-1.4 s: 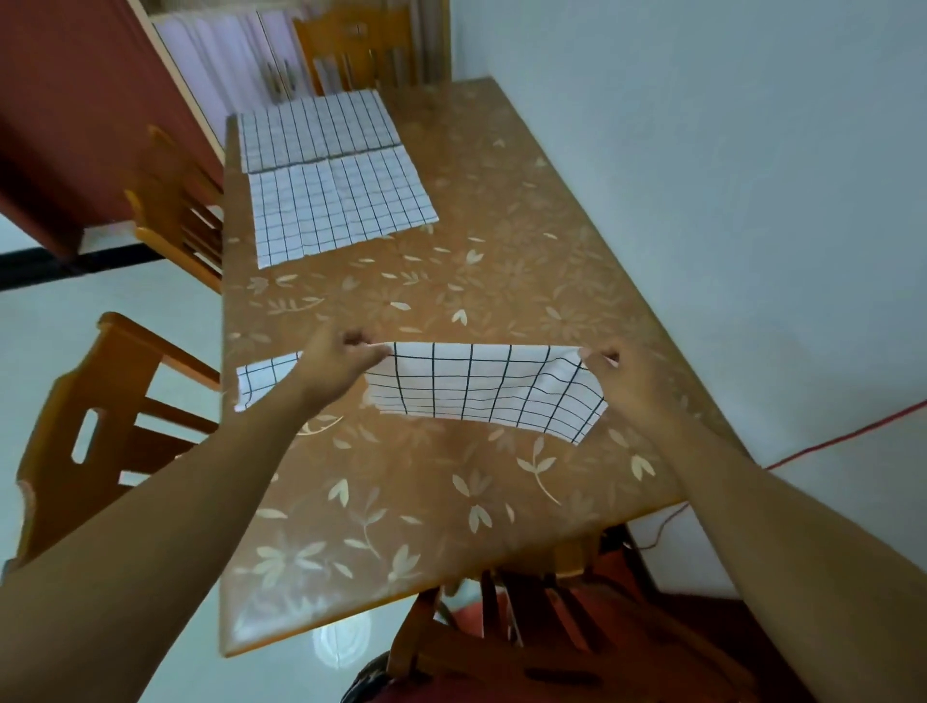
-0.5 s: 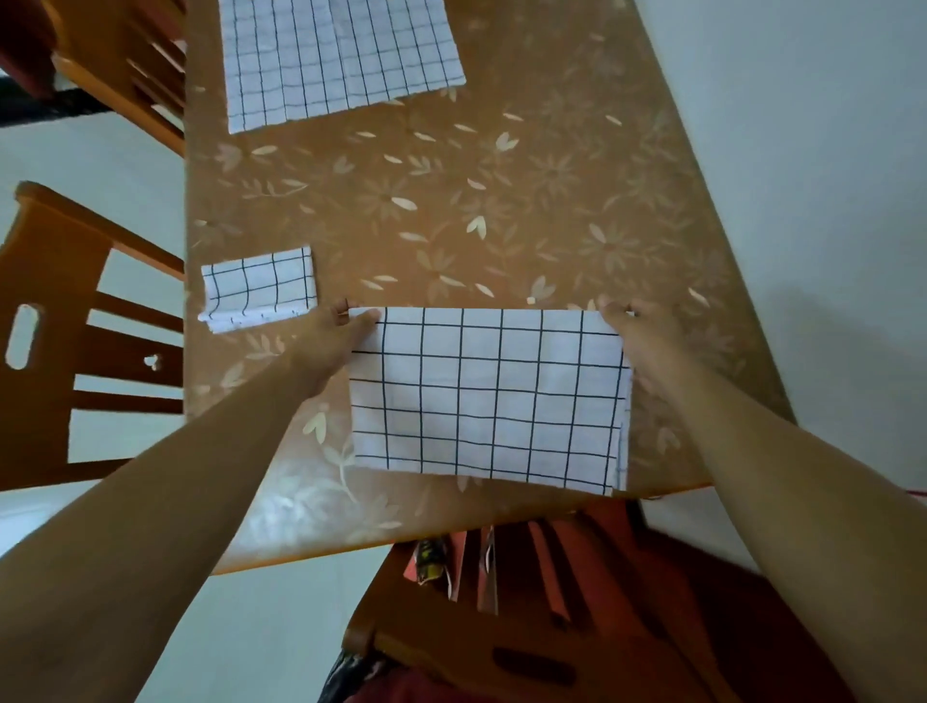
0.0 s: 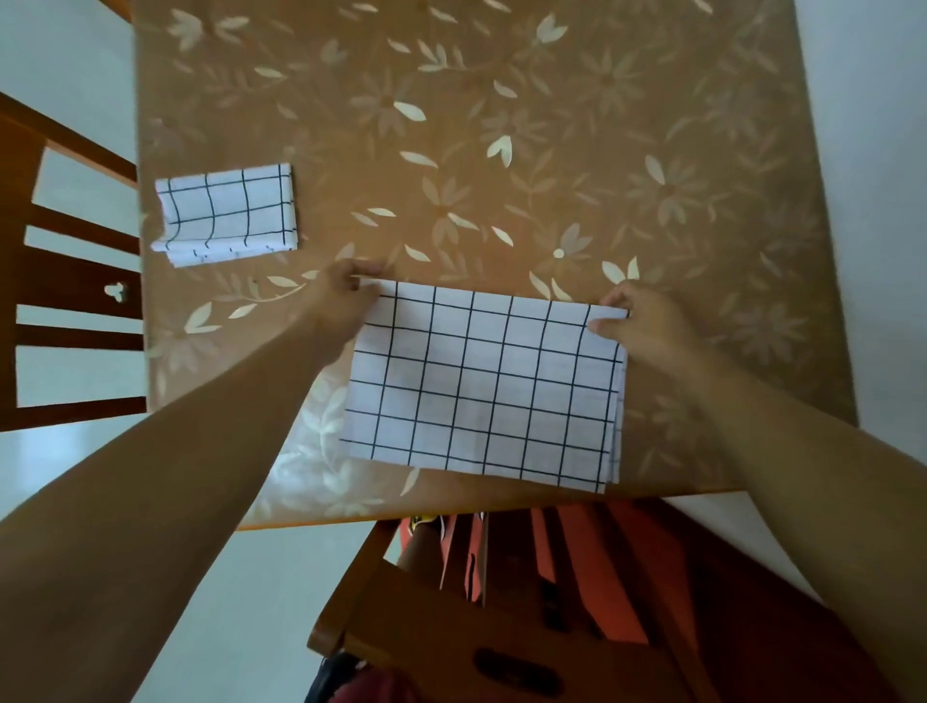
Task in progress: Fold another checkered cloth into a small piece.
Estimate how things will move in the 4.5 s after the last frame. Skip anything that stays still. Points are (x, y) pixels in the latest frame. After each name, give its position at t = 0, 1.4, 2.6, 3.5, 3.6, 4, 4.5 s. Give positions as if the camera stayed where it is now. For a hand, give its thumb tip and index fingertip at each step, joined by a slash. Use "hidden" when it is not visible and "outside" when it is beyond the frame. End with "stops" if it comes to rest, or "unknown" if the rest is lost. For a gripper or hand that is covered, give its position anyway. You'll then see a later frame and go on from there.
white checkered cloth: (487, 386) (490, 374) (490, 362) (497, 360) (498, 364) (493, 374) (464, 332)
left hand: (380, 286)/(384, 272) (428, 311)/(423, 265) (427, 324)/(425, 283) (408, 308)/(387, 257) (401, 311)/(376, 266) (359, 351)/(331, 316) (315, 321)/(371, 329)
right hand: (591, 323)/(603, 312) (585, 300)/(599, 303) (484, 327)/(492, 280) (488, 295)/(485, 261) (492, 288)/(486, 268) (491, 303)/(503, 299) (513, 229)/(528, 220)

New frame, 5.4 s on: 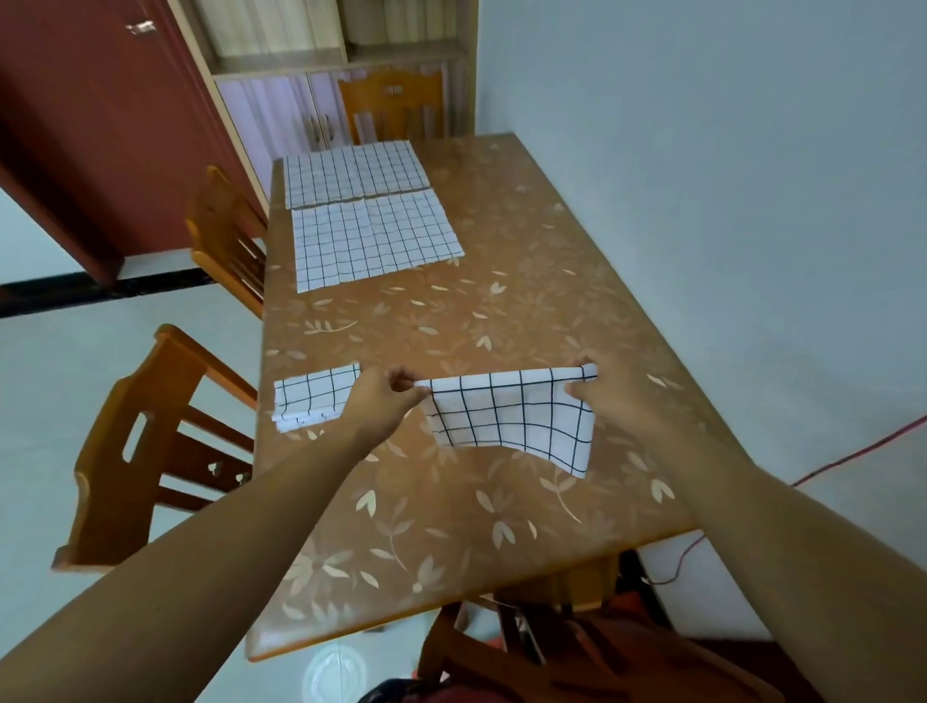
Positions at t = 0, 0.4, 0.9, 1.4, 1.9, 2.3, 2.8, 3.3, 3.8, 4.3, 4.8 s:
white checkered cloth: (510, 413) (513, 425) (511, 421) (502, 443) (498, 447) (498, 449) (496, 449) (499, 448) (499, 470) (499, 429) (471, 429)
left hand: (427, 387)/(424, 384) (435, 394)/(427, 404) (439, 367)/(441, 375) (446, 424)/(440, 415) (445, 433)/(434, 413) (482, 460)/(466, 414) (478, 470)/(453, 416) (489, 446)/(472, 412) (490, 428)/(491, 415) (479, 413)/(483, 412) (428, 412)/(431, 404)
right hand: (569, 386)/(568, 374) (571, 393)/(578, 387) (567, 362)/(560, 373) (542, 391)/(557, 407) (538, 408)/(541, 398) (531, 429)/(524, 403) (517, 445)/(521, 405) (521, 440)/(526, 403) (533, 425)/(532, 420) (541, 409)/(541, 413) (509, 396)/(488, 406)

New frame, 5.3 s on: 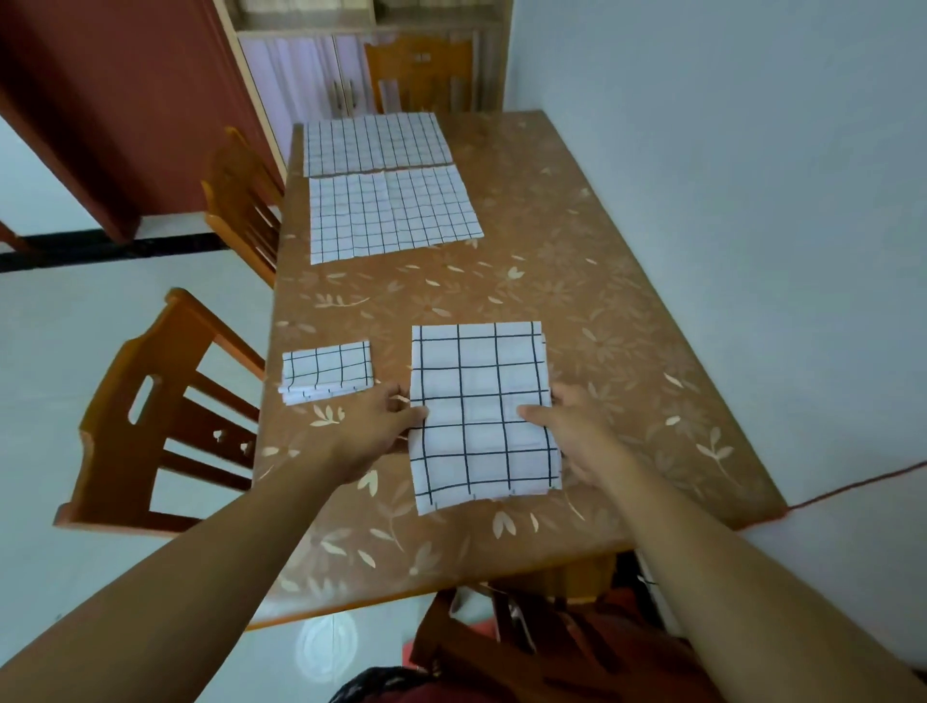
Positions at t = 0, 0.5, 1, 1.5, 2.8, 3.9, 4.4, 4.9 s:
white checkered cloth: (481, 415) (487, 428) (482, 438) (500, 431) (517, 479) (512, 485) (520, 474) (520, 480)
left hand: (426, 409)/(425, 403) (425, 408)/(436, 399) (433, 410)/(438, 395) (447, 441)/(456, 397) (511, 504)/(494, 455) (512, 490)/(491, 451) (475, 466)/(462, 441) (431, 417)/(416, 391)
right hand: (518, 409)/(516, 394) (532, 418)/(514, 410) (531, 409)/(528, 405) (538, 436)/(533, 390) (533, 497)/(530, 456) (520, 489)/(517, 444) (535, 447)/(532, 424) (505, 419)/(515, 405)

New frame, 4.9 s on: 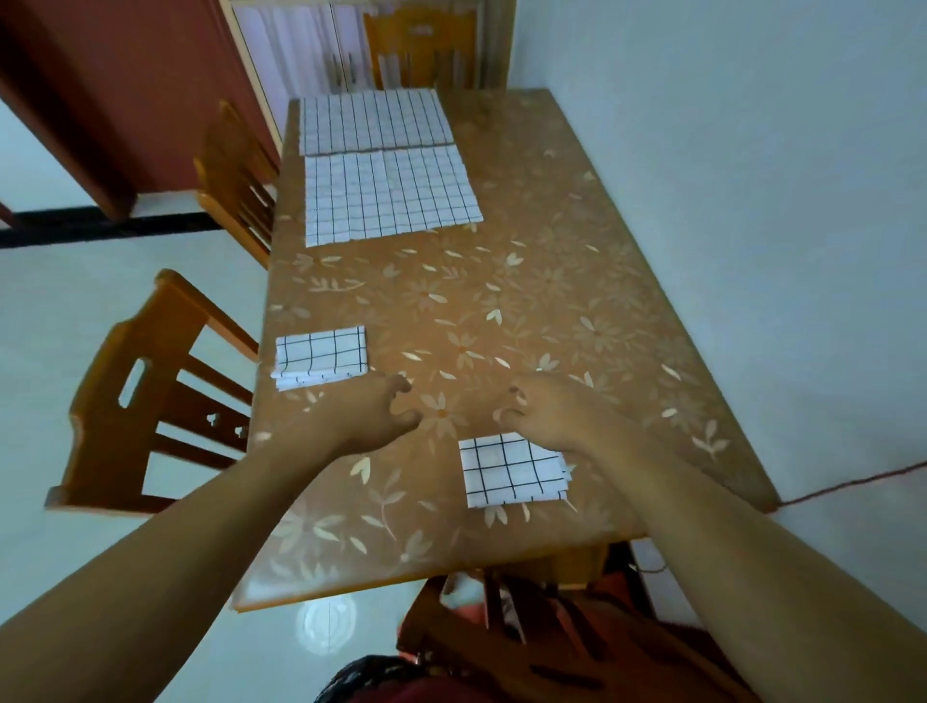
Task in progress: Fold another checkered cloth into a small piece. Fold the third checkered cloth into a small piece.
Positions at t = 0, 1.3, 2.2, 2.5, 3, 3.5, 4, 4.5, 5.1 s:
left hand: (420, 408)/(406, 381) outside outside outside outside (170, 65)/(191, 63) (289, 109)/(316, 107) (340, 142)/(370, 143) (371, 171)/(394, 167)
right hand: (495, 411)/(506, 396) outside outside outside (16, 85)/(63, 89) (205, 89)/(241, 94) (306, 134)/(340, 150) (338, 168)/(366, 184) (376, 202)/(408, 199)

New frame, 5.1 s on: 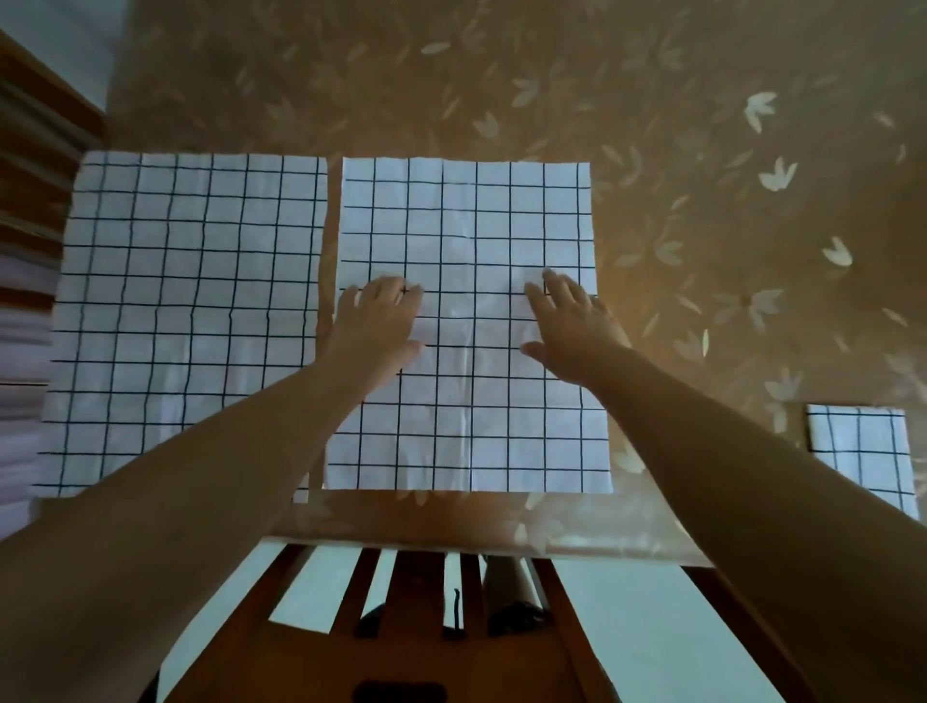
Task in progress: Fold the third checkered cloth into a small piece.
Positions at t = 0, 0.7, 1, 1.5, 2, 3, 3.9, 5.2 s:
white checkered cloth: (468, 319) (471, 336) (475, 331) (485, 388) (494, 436) (496, 415) (494, 393) (548, 400)
left hand: (412, 349)/(411, 298) (390, 323)/(397, 327) (387, 299)/(386, 313) (387, 326)/(389, 321) (366, 381)/(348, 391) (385, 343)/(403, 331) (445, 435)/(412, 353) (430, 351)/(459, 360)
right hand: (524, 349)/(532, 285) (568, 352)/(554, 344) (578, 326)/(574, 319) (637, 359)/(610, 334) (661, 372)/(709, 413) (636, 344)/(623, 342) (555, 397)/(565, 320) (588, 325)/(566, 328)

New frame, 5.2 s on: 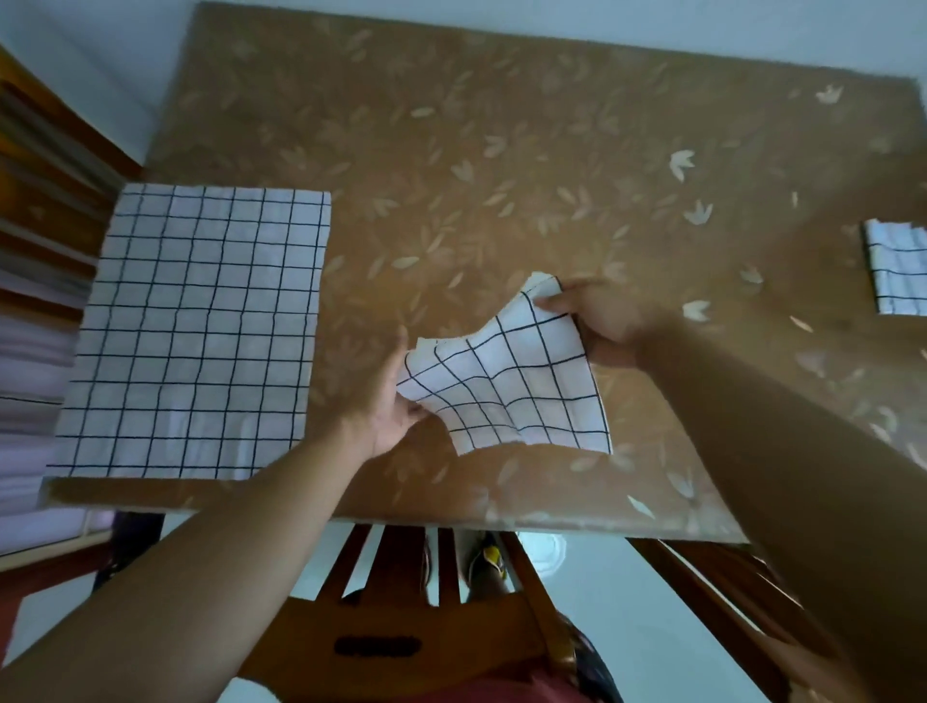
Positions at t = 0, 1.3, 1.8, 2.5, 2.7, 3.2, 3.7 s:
white checkered cloth: (510, 377) (487, 352) (492, 386) (466, 431) (464, 425) (463, 406) (448, 386)
left hand: (412, 331)/(437, 347) (416, 338)/(416, 333) (411, 303)/(402, 327) (417, 386)/(405, 381) (414, 383)/(410, 364) (406, 365)/(407, 345) (419, 365)/(413, 333)
right hand: (537, 309)/(521, 313) (560, 336)/(558, 333) (569, 323)/(569, 329) (522, 389)/(536, 372) (529, 386)/(535, 366) (537, 368)/(539, 350) (514, 373)/(515, 346)

